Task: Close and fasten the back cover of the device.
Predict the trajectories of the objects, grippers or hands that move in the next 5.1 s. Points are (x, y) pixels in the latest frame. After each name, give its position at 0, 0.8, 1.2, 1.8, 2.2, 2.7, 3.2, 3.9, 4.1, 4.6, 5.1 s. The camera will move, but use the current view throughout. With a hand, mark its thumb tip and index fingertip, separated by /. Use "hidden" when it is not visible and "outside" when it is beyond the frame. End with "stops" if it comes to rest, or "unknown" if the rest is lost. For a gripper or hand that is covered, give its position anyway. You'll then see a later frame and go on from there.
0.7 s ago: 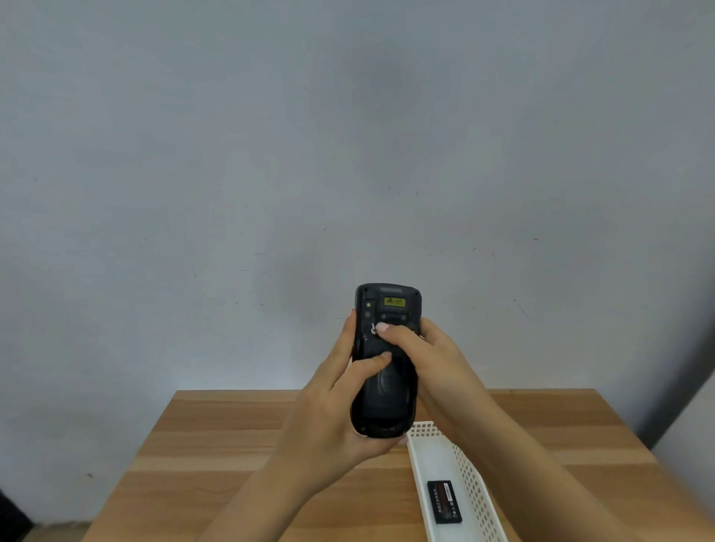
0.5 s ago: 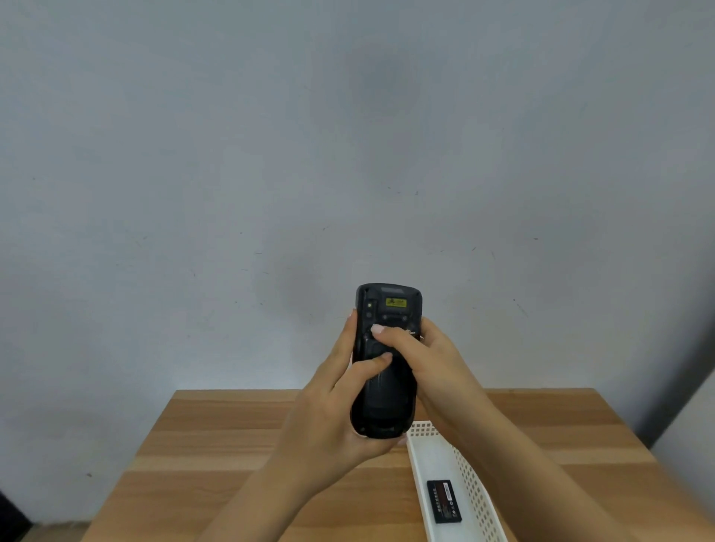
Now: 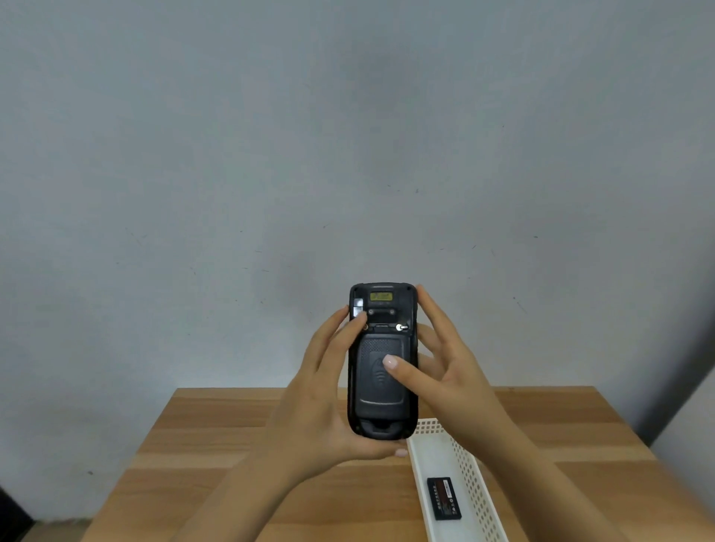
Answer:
black handheld scanner device: (382, 360) (388, 365) (397, 349) (397, 354) (396, 360) (371, 351) (385, 347) (363, 369) (350, 402) (346, 509) (354, 514)
left hand: (411, 457)/(370, 313) (382, 467)/(372, 336) (390, 437)/(375, 304) (389, 443)/(382, 316) (389, 443)/(380, 321) (411, 410)/(379, 313) (403, 405)/(359, 305) (365, 448)/(340, 334) (354, 476)/(348, 379) outside/(338, 493) outside/(335, 488)
right hand: (388, 363)/(414, 286) (393, 369)/(417, 287) (402, 355)/(428, 276) (408, 332)/(421, 283) (419, 323)/(418, 288) (386, 329)/(387, 288) (373, 339)/(394, 290) (374, 445)/(385, 321) (355, 448)/(364, 361) outside/(362, 461) outside/(375, 476)

